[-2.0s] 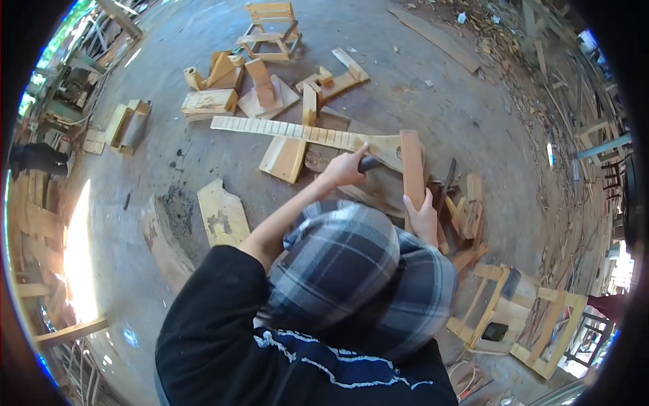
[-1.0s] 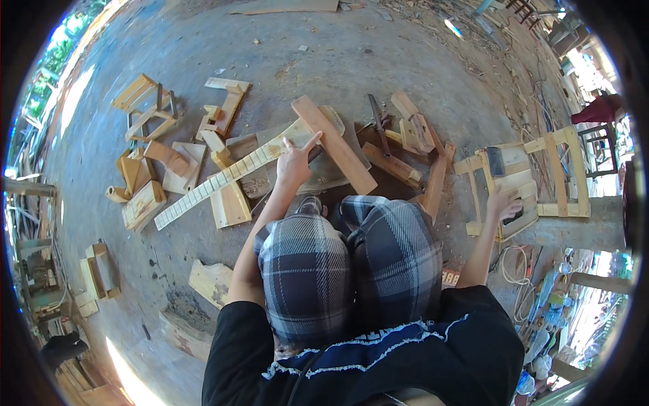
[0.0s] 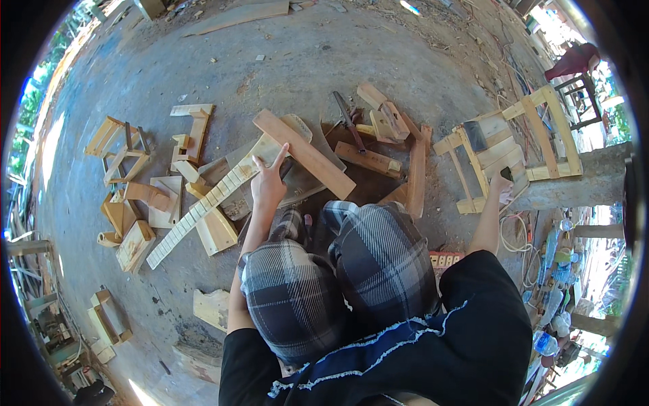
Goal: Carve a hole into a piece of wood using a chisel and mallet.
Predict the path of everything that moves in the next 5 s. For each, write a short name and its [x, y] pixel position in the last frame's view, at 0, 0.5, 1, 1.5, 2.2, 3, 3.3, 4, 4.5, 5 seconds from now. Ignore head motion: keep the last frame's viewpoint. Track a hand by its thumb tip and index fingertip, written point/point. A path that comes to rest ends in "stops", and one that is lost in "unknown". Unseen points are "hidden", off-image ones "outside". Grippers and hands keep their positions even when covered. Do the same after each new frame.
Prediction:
dark-handled chisel: [285, 167] [272, 173] [281, 168] [282, 168] [231, 167] [261, 166] [299, 116] [286, 123] [301, 153] [302, 151]
long reddish wooden block (mallet): [305, 153] [292, 158] [301, 154] [302, 154] [292, 148] [326, 146] [336, 147] [325, 147] stops
left hand: [274, 186]/[280, 145] [270, 186]/[278, 147] [273, 185]/[281, 145] [271, 185]/[281, 145] [246, 172]/[224, 150] [273, 170]/[259, 159] [319, 124]/[314, 119] [309, 126]/[308, 119] [309, 161]/[300, 152] [306, 159]/[298, 154]
right hand: [492, 167]/[505, 182] [482, 171]/[492, 187] [488, 172]/[498, 191] [361, 173]/[370, 153] [318, 185]/[323, 148] [340, 171]/[337, 165] [349, 163]/[335, 168] [340, 169]/[329, 165] stops

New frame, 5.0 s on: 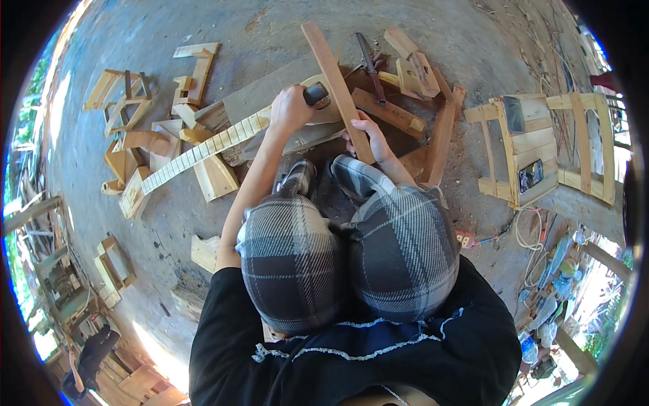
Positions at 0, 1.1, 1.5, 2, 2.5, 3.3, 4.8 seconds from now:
dark-handled chisel: [313, 95] [316, 97] [331, 87] [237, 157] [254, 152] [299, 37] [288, 45]
long reddish wooden block (mallet): [340, 91] [338, 87] [353, 79] [343, 73] [331, 68] [353, 80] [387, 120]
left hand: [317, 104]/[309, 98] [322, 107]/[315, 104] [330, 100]/[324, 94] [252, 152]/[248, 151] [266, 162]/[260, 156] [325, 49]/[315, 38] [309, 35]/[296, 30]
right hand: [355, 122]/[345, 114] [357, 120]/[349, 123] [374, 108]/[364, 114] [355, 105]/[351, 108] [332, 106]/[330, 108] [346, 103]/[343, 103] [399, 168]/[413, 124]

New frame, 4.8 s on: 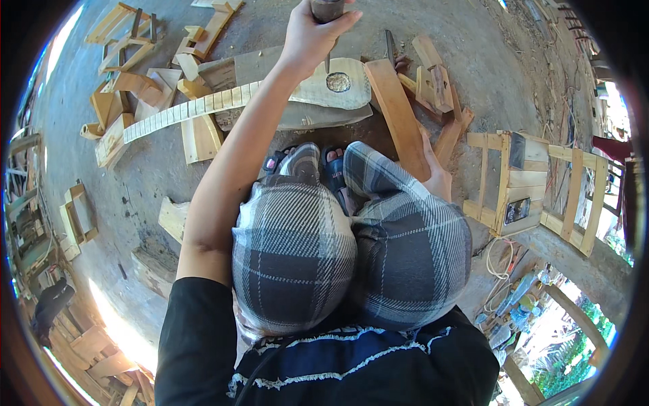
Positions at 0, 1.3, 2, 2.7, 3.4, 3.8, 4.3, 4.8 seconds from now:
dark-handled chisel: [328, 16] [329, 58] [328, 65] [343, 21] [329, 12] [322, 17] [332, 14] [330, 14]
long reddish wooden block (mallet): [399, 120] [392, 112] [390, 112] [516, 64] [521, 33] [483, 40] [487, 27] [464, 7]
left hand: [354, 12]/[341, 4] [358, 5]/outside [361, 10]/outside [354, 8]/outside [348, 6]/outside [347, 11]/[322, 11] stops
right hand: [399, 170]/[423, 131] [392, 164]/[419, 126] [392, 165]/[419, 125] [483, 25]/outside outside outside outside outside

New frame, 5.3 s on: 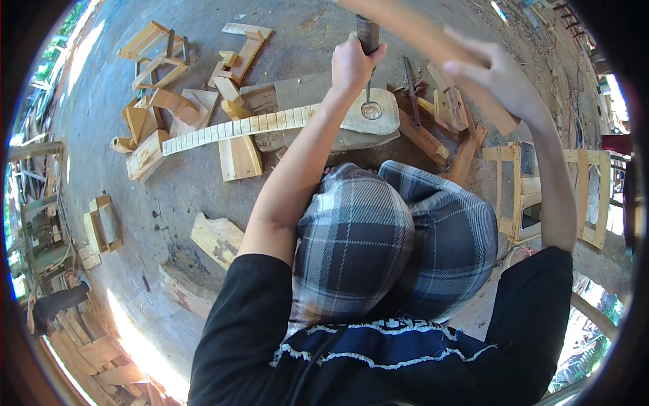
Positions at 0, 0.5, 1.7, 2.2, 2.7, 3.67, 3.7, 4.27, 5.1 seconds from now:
dark-handled chisel: [369, 46] [372, 44] [368, 48] [362, 50] [356, 54] [302, 50] [304, 50] [327, 53] [340, 48]
long reddish wooden block (mallet): [434, 47] [483, 54] [486, 54] [415, 52] [437, 49] [413, 122] [413, 122] [412, 122] hidden
left hand: [389, 49]/[363, 48] [389, 46]/[365, 46] [386, 42]/[369, 43] [383, 46]/[360, 44] [373, 48]/[351, 51] [298, 32]/[294, 38] [301, 32]/[295, 38] [332, 36]/[318, 41] [351, 36]/[334, 37]
right hand: [452, 61]/[453, 25] [454, 33]/[459, 12] [463, 15]/[451, 2] [416, 42]/[423, 21] [427, 40]/[432, 26] [418, 166]/[434, 139] [418, 166]/[434, 139] [417, 166]/[431, 140] [449, 35]/[435, 15]

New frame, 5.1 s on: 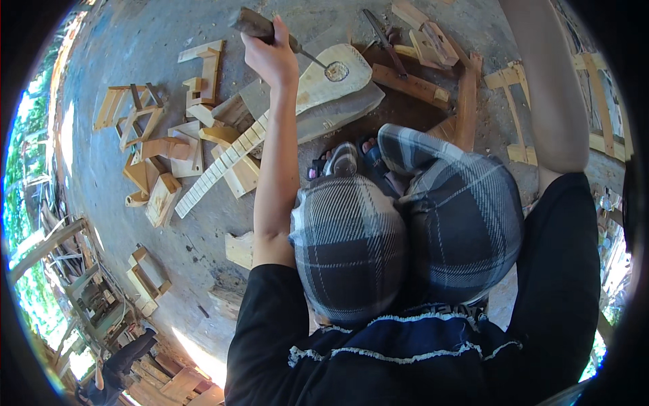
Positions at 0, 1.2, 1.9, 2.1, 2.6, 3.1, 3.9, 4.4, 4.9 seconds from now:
dark-handled chisel: [276, 36] [267, 45] [275, 39] [287, 34] [333, 2] [393, 18] [391, 21] [388, 22] [386, 17]
long reddish wooden block (mallet): hidden [389, 77] [384, 74] [384, 73] [435, 45] [456, 22] [463, 36] [490, 32] [504, 26]
left hand: [280, 19]/[265, 28] [263, 29]/[255, 39] [268, 20]/[261, 29] [288, 14]/[277, 15] outside [406, 20]/[396, 5] [406, 25]/[402, 12] [401, 24]/[395, 15] [400, 19]/[393, 13]
right hand: outside [407, 102]/[414, 73] [401, 107]/[412, 78] [402, 107]/[412, 77] [444, 64]/[447, 49] [482, 48]/[479, 34] [486, 57]/[480, 62] [495, 53]/[489, 60] [491, 44]/[488, 53]

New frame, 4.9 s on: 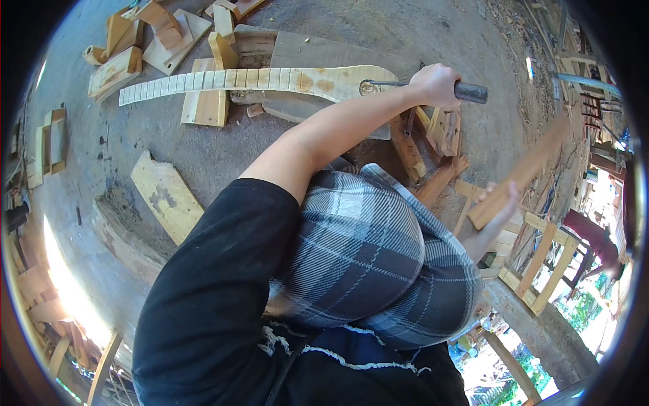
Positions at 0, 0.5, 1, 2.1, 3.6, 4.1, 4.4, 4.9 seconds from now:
dark-handled chisel: [446, 89] [444, 89] [434, 87] [434, 87] [423, 82] [422, 86] [413, 82] [427, 88]
long reddish wooden block (mallet): [522, 175] [478, 151] [503, 161] [495, 156] [504, 149] [504, 157] [517, 157] [466, 139]
left hand: [456, 101]/[454, 91] [453, 101]/[453, 92] [448, 100]/[445, 88] [443, 97]/[440, 87] [431, 98]/[426, 83] [436, 99]/[430, 84] [429, 97]/[423, 82] [436, 102]/[431, 89]
right hand: [504, 177]/[493, 178] [481, 170]/[473, 171] [493, 171]/[485, 168] [478, 164]/[475, 157] [487, 162]/[485, 148] [480, 157]/[472, 148] [500, 161]/[487, 149] [473, 165]/[471, 153]

